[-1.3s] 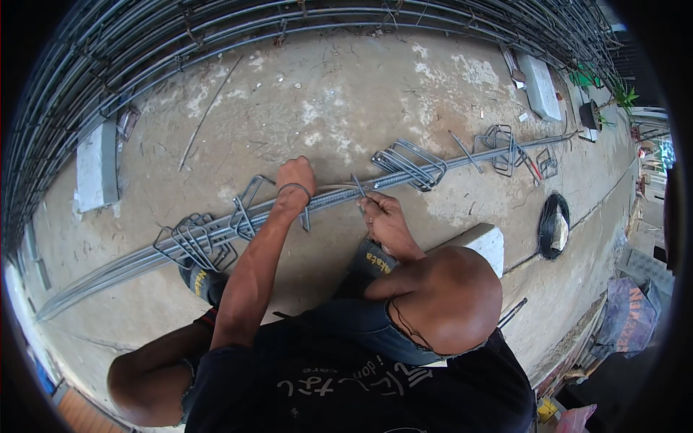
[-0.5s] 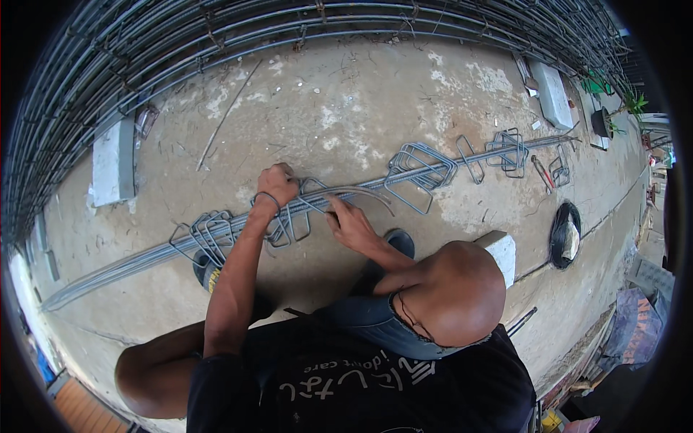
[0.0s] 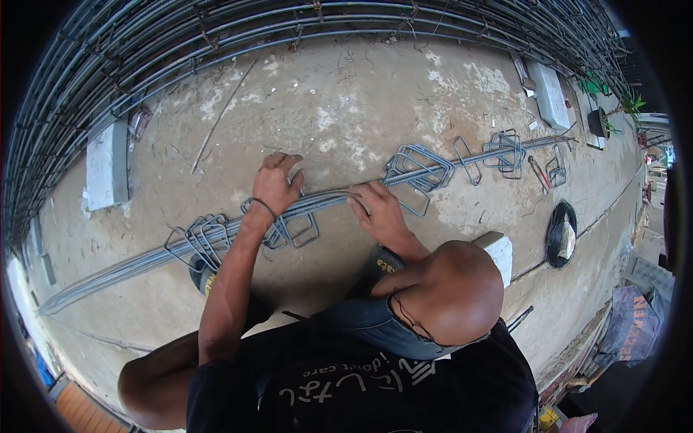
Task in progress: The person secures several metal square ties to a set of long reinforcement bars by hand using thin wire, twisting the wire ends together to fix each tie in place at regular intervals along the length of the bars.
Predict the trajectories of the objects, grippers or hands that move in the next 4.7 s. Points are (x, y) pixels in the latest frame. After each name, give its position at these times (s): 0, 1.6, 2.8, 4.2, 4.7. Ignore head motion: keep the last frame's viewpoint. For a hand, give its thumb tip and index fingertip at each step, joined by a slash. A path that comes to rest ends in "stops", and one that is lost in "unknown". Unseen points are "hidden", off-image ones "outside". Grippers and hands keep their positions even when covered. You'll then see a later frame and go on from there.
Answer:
bundle of long steel rebars: (271, 214) (289, 211) (288, 214) (293, 208) (284, 211)
small bunch of square metal ties: (407, 180) (408, 167) (397, 182) (362, 200) (353, 200)
left hand: (303, 177)/(303, 164) (356, 204)/(356, 193) (356, 201)/(355, 191) (358, 192)/(355, 184) (364, 181)/(353, 182)
right hand: (356, 205)/(358, 192) (401, 182)/(406, 187) (406, 192)/(409, 187) (361, 223)/(362, 209) (373, 193)/(385, 187)

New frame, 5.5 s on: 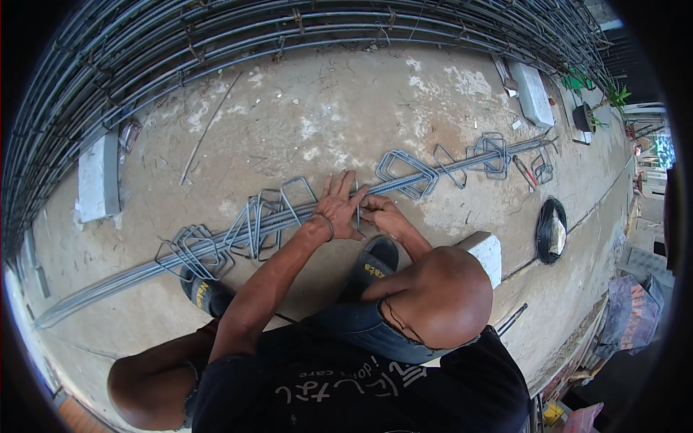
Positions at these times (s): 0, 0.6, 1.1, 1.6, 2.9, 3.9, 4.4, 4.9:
bundle of long steel rebars: (276, 221) (279, 217) (294, 216) (294, 208) (285, 207) stops
small bunch of square metal ties: (325, 204) (275, 209) (266, 205) stops
bunch of square metal ties: (407, 174) (407, 174) (407, 174) (406, 170) (378, 198) (388, 194) (382, 186) (380, 195)
left hand: (361, 235)/(361, 183) (288, 221)/(270, 189) (353, 211)/(353, 203) (347, 203)/(343, 200) (348, 197)/(345, 194) (347, 199)/(349, 197) (348, 194)/(345, 191) (349, 194)/(345, 191)
right hand: (360, 211)/(359, 210) (362, 213)/(361, 210) (362, 219)/(357, 212) (406, 175)/(413, 160) (386, 194)/(389, 203) (391, 176)/(397, 172) (388, 178)/(394, 163) (374, 180)/(374, 175)

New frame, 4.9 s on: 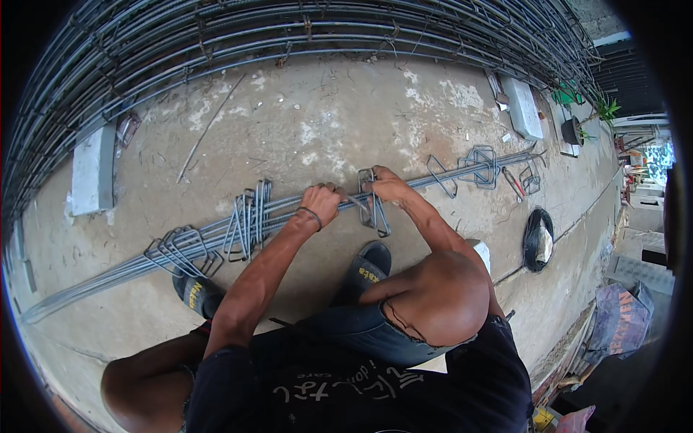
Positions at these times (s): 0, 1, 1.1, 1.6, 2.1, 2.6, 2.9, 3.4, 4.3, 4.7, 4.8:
bundle of long steel rebars: (276, 213) (279, 218) (275, 219) (306, 210) (305, 209) (318, 206) (322, 204) (331, 195) (330, 193) (349, 197) (350, 200)
bunch of square metal ties: (372, 200) (338, 208) (332, 209) (302, 208) (281, 212) stops
square metal tie: (442, 176) (442, 176) (442, 176) (442, 176) (442, 176) (442, 176) (441, 177) (450, 175) (390, 183) (370, 181) (367, 180)
left hand: (341, 200)/(337, 196) (337, 203)/(335, 197) (337, 198)/(333, 195) (296, 197)/(277, 206) (267, 213)/(246, 225) (400, 188)/(392, 181) (404, 188)/(391, 185) (406, 172)/(394, 179) (389, 177)/(384, 171) (369, 159)/(364, 165) (361, 159)/(355, 165)
right hand: (366, 186)/(366, 181) (339, 197)/(346, 193) (350, 203)/(350, 192) (341, 211)/(341, 202) (363, 206)/(361, 198) (413, 195)/(419, 188) (446, 195)/(452, 194) (451, 192)/(451, 189) (399, 209)/(402, 190) (398, 185)/(397, 172) (402, 186)/(399, 176)

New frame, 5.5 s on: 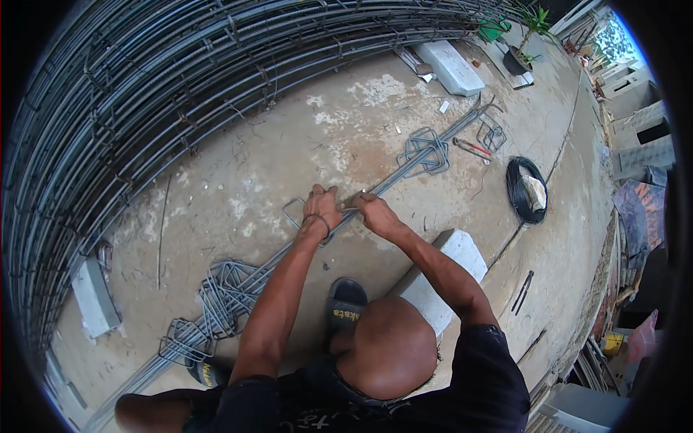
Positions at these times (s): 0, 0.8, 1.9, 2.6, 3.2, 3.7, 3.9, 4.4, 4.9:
bundle of long steel rebars: (276, 260) (257, 276) (256, 279) (256, 279) (317, 230) (320, 231) (321, 230) stops
square metal tie: (306, 220) (305, 234) (235, 270) hidden hidden hidden hidden hidden hidden
thick bunch of square metal ties: (424, 152) (424, 152) (424, 152) (427, 149) (413, 158) (412, 162) (417, 161) stops
left hand: (341, 207)/(333, 193) (283, 237)/(285, 219) (248, 265)/(244, 250) (190, 228)/(191, 220) (386, 168)/(383, 157) (398, 186)/(403, 173) (403, 164)/(399, 157) (401, 168)/(391, 167) (387, 163)/(386, 164)
right hand: (364, 213)/(357, 205) (345, 211)/(340, 209) (398, 189)/(386, 176) (441, 165)/(448, 148) (430, 160)/(432, 143) (431, 164)/(431, 148) (432, 170)/(431, 152) (425, 171)/(423, 159) (427, 170)/(428, 153)

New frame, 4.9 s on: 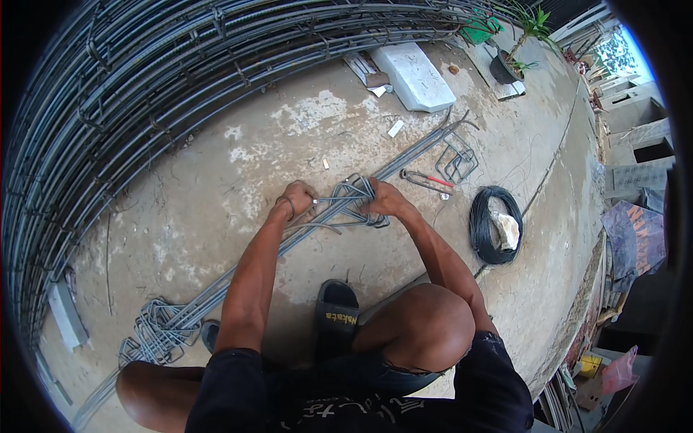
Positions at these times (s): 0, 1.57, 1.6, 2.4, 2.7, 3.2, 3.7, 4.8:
thick bunch of square metal ties: (358, 201) (353, 218) (352, 218) (349, 219) (352, 220) (357, 217) (356, 218) (362, 219)
left hand: (318, 201)/(318, 201) (324, 245)/(330, 227) (320, 245)/(330, 226) (321, 224)/(317, 235) (327, 227)/(309, 240) (341, 209)/(321, 219) (342, 209)/(325, 213) (348, 210)/(342, 209)
right hand: (365, 210)/(370, 188) (358, 219)/(358, 198) (359, 220)/(359, 198) (360, 223)/(362, 211) stops

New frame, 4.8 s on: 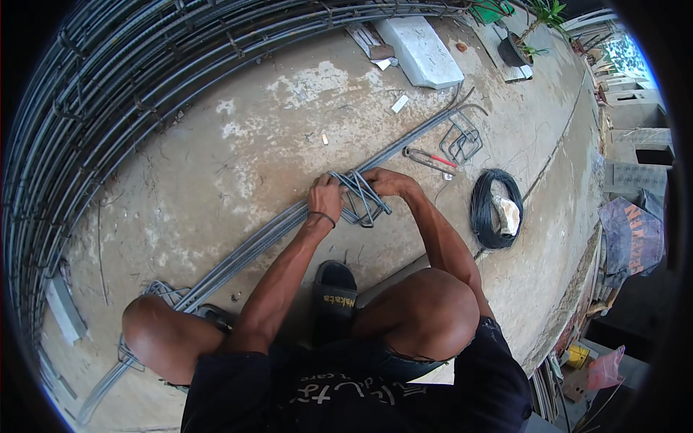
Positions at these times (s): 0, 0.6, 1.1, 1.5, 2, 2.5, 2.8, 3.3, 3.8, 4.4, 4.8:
bundle of long steel rebars: (251, 247) (251, 247) (240, 251) (249, 248) (256, 241) (246, 245) (237, 250) (250, 242) (269, 237) stops
left hand: (344, 187)/(337, 187) (340, 194)/(330, 186) (315, 201)/(301, 193) (317, 199)/(309, 193) (327, 191)/(323, 185) (325, 193)/(318, 186) (298, 195)/(292, 189) (183, 207)/(181, 200) (109, 325)/(105, 320) (188, 309)/(181, 294) (190, 311)/(185, 302)
right hand: (361, 191)/(357, 192) (364, 194)/(353, 188) (363, 190)/(360, 183) (367, 193)/(365, 186) (377, 186)/(371, 180) (370, 185)/(359, 177) (361, 177)/(360, 173) (372, 171)/(372, 167) (455, 120)/(453, 115) (390, 165)/(392, 145) (426, 167)/(435, 156)

